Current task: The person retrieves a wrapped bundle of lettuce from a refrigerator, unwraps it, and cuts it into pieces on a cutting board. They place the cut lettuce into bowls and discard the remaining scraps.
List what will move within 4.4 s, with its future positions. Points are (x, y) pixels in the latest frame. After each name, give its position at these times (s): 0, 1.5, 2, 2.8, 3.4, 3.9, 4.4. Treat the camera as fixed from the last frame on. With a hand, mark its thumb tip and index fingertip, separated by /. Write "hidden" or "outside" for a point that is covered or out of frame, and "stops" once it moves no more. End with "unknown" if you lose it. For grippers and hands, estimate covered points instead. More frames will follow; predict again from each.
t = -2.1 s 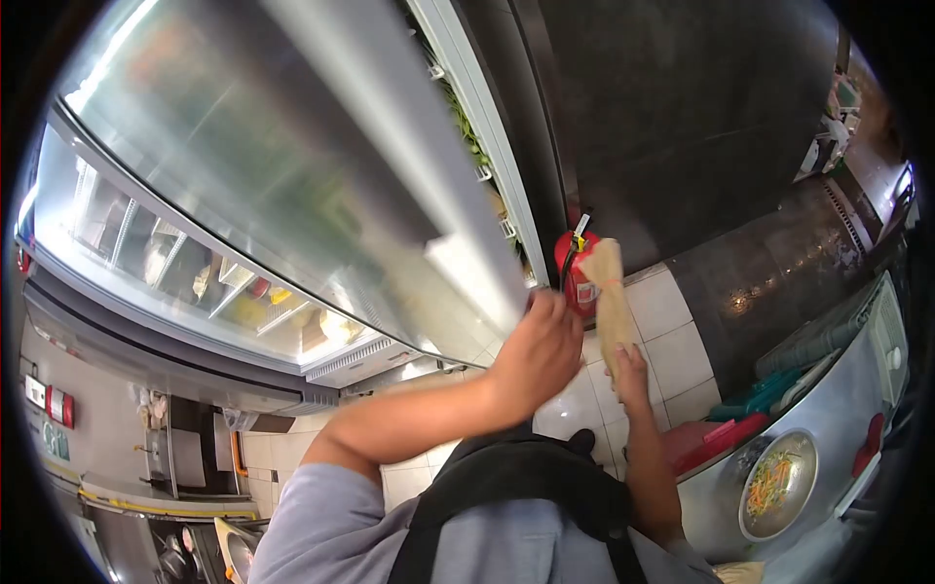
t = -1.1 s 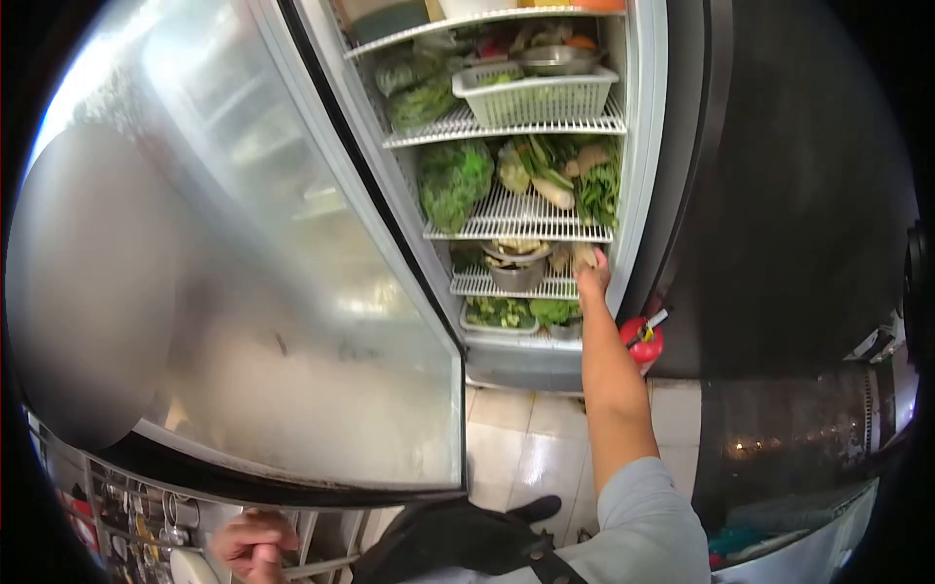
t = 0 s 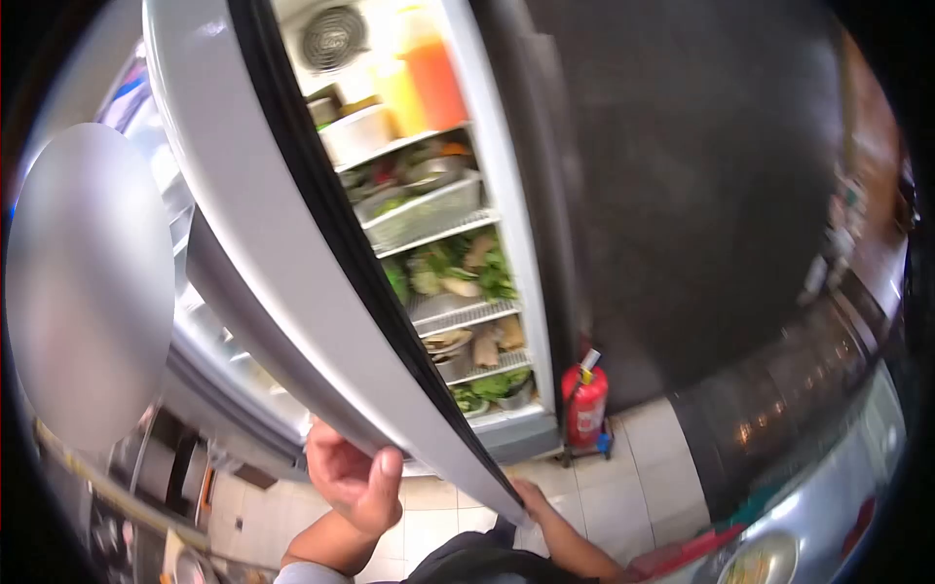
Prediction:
glass refrigerator door: (299, 270) (480, 321) hidden hidden hidden hidden hidden
left hand: (388, 458)/(349, 415) (630, 415)/(636, 408) outside unknown
right hand: (508, 477)/(504, 477) outside outside unknown

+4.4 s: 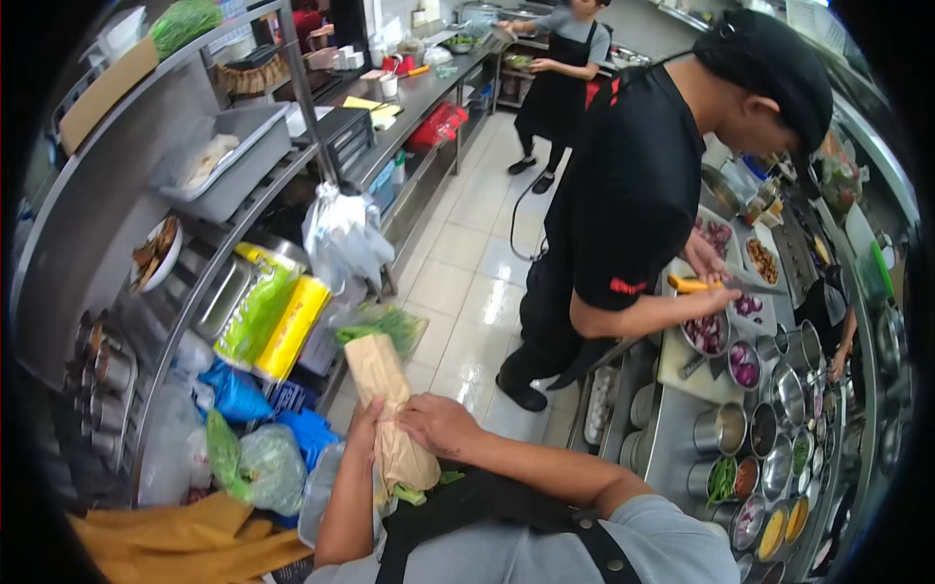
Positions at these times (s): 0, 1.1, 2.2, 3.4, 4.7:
brown paper lettuce bundle: (390, 413) (431, 127) (590, 91) (574, 53) (616, 46)
left hand: (380, 394)/(390, 381) (418, 129)/(431, 137) (601, 106)/(607, 122) (567, 55)/(570, 63) (599, 45)/(598, 43)
right hand: (405, 419)/(408, 417) (440, 117)/(442, 124) (564, 102)/(568, 105) (577, 64)/(581, 68) (616, 51)/(618, 55)

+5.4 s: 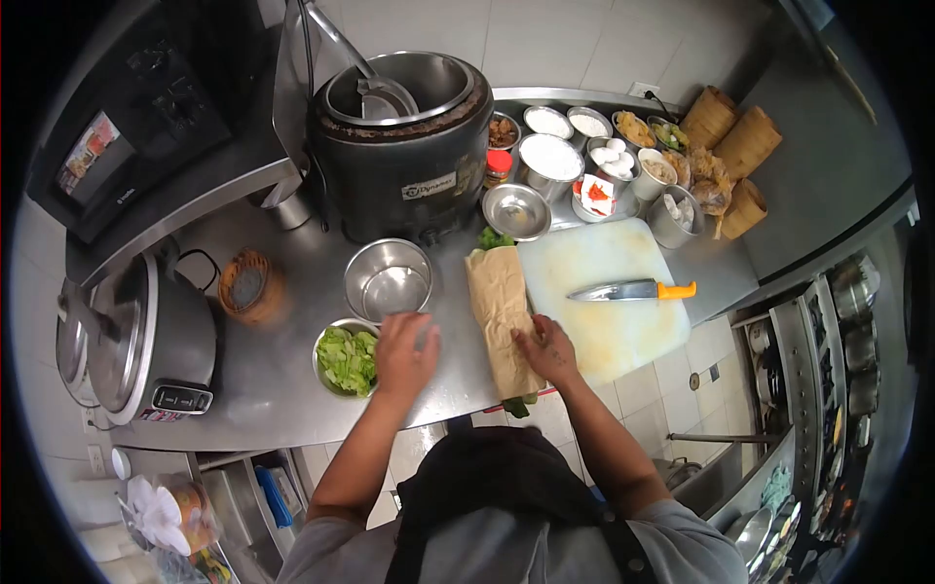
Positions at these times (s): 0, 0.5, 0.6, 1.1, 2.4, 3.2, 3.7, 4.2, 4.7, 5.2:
brown paper lettuce bundle: (504, 321) (513, 321) (518, 320) (509, 315) (469, 347) stops
orange-handled knife: (633, 292) (633, 292) (633, 292) (633, 292) (633, 292) (633, 292) (633, 292) (633, 292) (635, 293) (705, 292)
head of green lettuce: hidden hidden hidden hidden (517, 325) (523, 330) (526, 320) (596, 237) (621, 285) (607, 324)
left hand: (441, 331)/(431, 315) (505, 310)/(478, 312) (509, 318)/(484, 315) (482, 315)/(471, 314) (449, 381)/(449, 366) (482, 394)/(491, 364) (513, 376)/(548, 363) (583, 233)/(575, 192) (609, 201)/(595, 195) (640, 287)/(626, 268)
right hand: (517, 331)/(536, 316) (524, 338)/(531, 322) (531, 325)/(542, 309) (510, 363)/(504, 341) (519, 372)/(536, 325) (614, 335)/(616, 335) (686, 319)/(687, 318) (699, 275)/(702, 269) (680, 301)/(681, 284) (716, 322)/(709, 319)

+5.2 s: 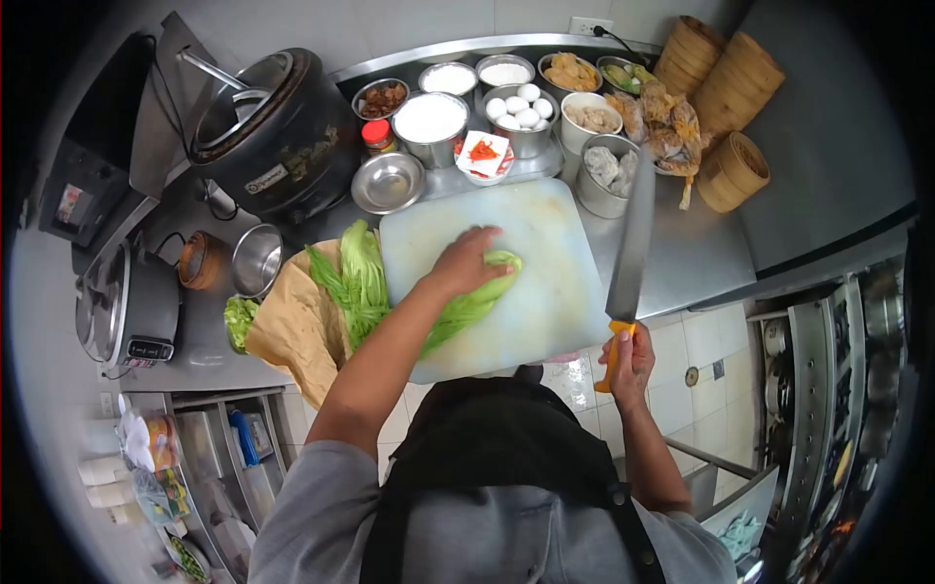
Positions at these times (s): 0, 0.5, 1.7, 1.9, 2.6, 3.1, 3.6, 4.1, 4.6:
orange-handled knife: (625, 277) (544, 310) (554, 256) (543, 251) (546, 259) (544, 254) (537, 284) (530, 318) (526, 315)
head of green lettuce: (460, 307) (429, 305) (467, 306) (474, 293) (462, 315) (460, 303) (414, 317) stops
lettuce stem end: hidden hidden (511, 258) (499, 229) (654, 361) hidden hidden hidden hidden
left hand: (506, 264)/(492, 238) (483, 283)/(478, 260) (513, 271)/(497, 239) (515, 252)/(500, 221) (469, 300)/(454, 274) (469, 286)/(467, 268) stops
right hand: (624, 325)/(618, 318) (569, 347)/(577, 347) (566, 282)/(579, 273) (549, 281)/(565, 262) (674, 355)/(655, 350) (574, 299)/(587, 277) (561, 315)/(570, 311) (559, 352)/(571, 351) (551, 345)/(563, 343)

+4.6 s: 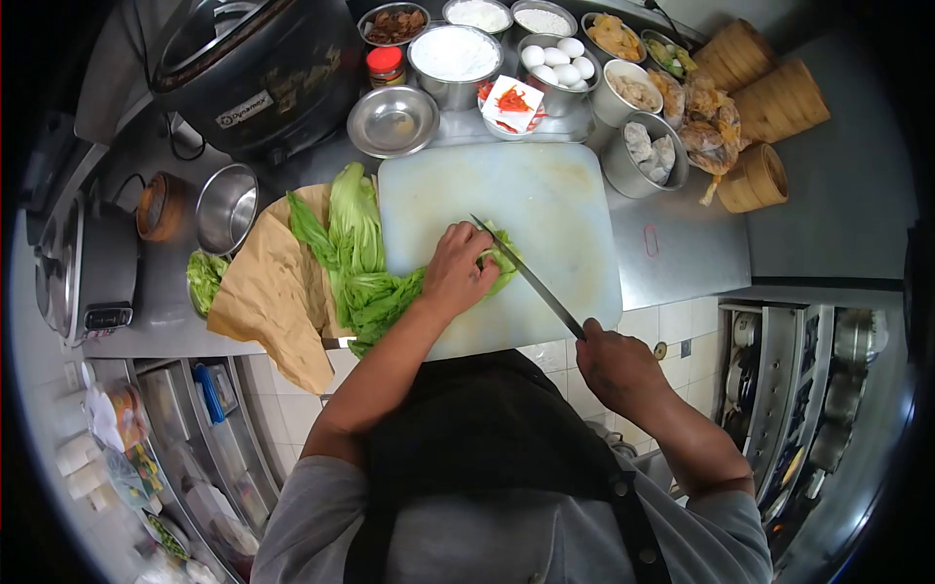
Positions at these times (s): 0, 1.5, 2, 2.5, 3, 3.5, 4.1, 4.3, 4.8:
orange-handled knife: (546, 296) (488, 260) (523, 244) (528, 287) (507, 261) (483, 253) (469, 276) (471, 273) (518, 260)
head of green lettuce: (412, 289) (401, 290) (426, 276) (424, 276) (457, 267) (454, 268) (455, 267) (452, 283) (490, 256)
left hand: (489, 255)/(487, 245) (470, 275)/(468, 257) (492, 277)/(483, 232) (480, 266)/(481, 243) (459, 276)/(458, 252) (455, 278)/(454, 256) (442, 293)/(441, 268) (437, 314)/(433, 278) (475, 286)/(467, 252)
right hand: (583, 342)/(595, 341) (516, 307)/(526, 309) (551, 288)/(561, 288) (556, 328)/(566, 328) (535, 307)/(547, 307) (506, 296)/(514, 297) (487, 327)/(498, 328) (492, 317)/(504, 315) (546, 308)/(558, 309)

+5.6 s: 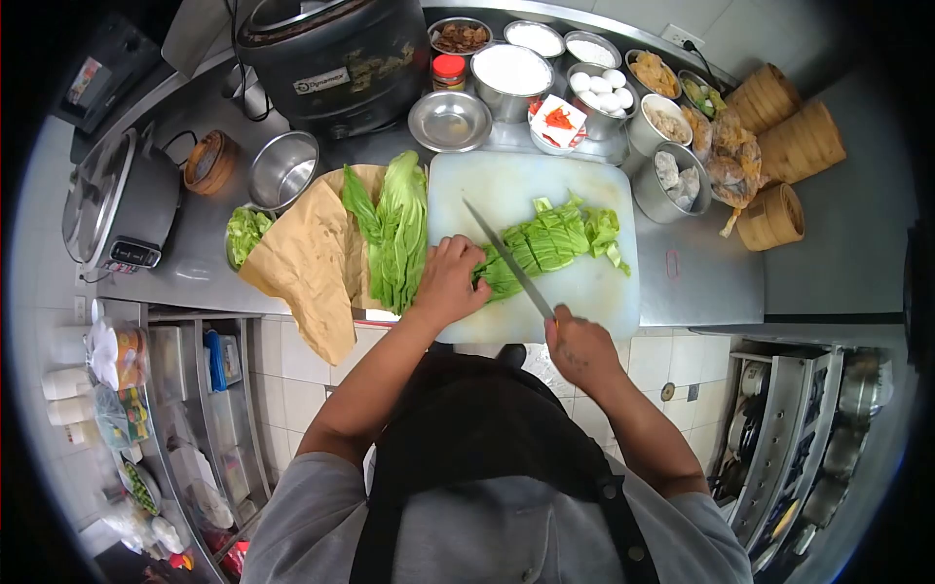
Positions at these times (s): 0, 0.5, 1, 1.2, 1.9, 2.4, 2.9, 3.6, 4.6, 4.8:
orange-handled knife: (523, 279) (501, 260) (496, 302) (487, 273) (629, 304) (581, 275) (616, 240) stops
head of green lettuce: (529, 251) (527, 249) (531, 248) (537, 245) (553, 247) (536, 255) (562, 241) (547, 245) (513, 241) (517, 229)
dark green leaf scraps: hidden hidden hidden (465, 284) (435, 271) (469, 267) (513, 266) (701, 411) hidden hidden
left hand: (479, 278)/(479, 255) (466, 270)/(466, 252) (469, 294)/(466, 274) (472, 297)/(468, 270) (439, 249)/(437, 229) (471, 250)/(475, 232) (519, 244)/(522, 239) (505, 287)/(495, 250) (495, 257)/(490, 232) (476, 232)/(470, 212)
right hand: (551, 318)/(562, 322) (520, 292)/(528, 293) (509, 339)/(520, 341) (502, 303)/(512, 308) (632, 330)/(636, 338) (602, 317)/(609, 320) (611, 278)/(633, 262) (710, 414)/(709, 411) (526, 264)/(529, 216) (530, 253)/(528, 220)

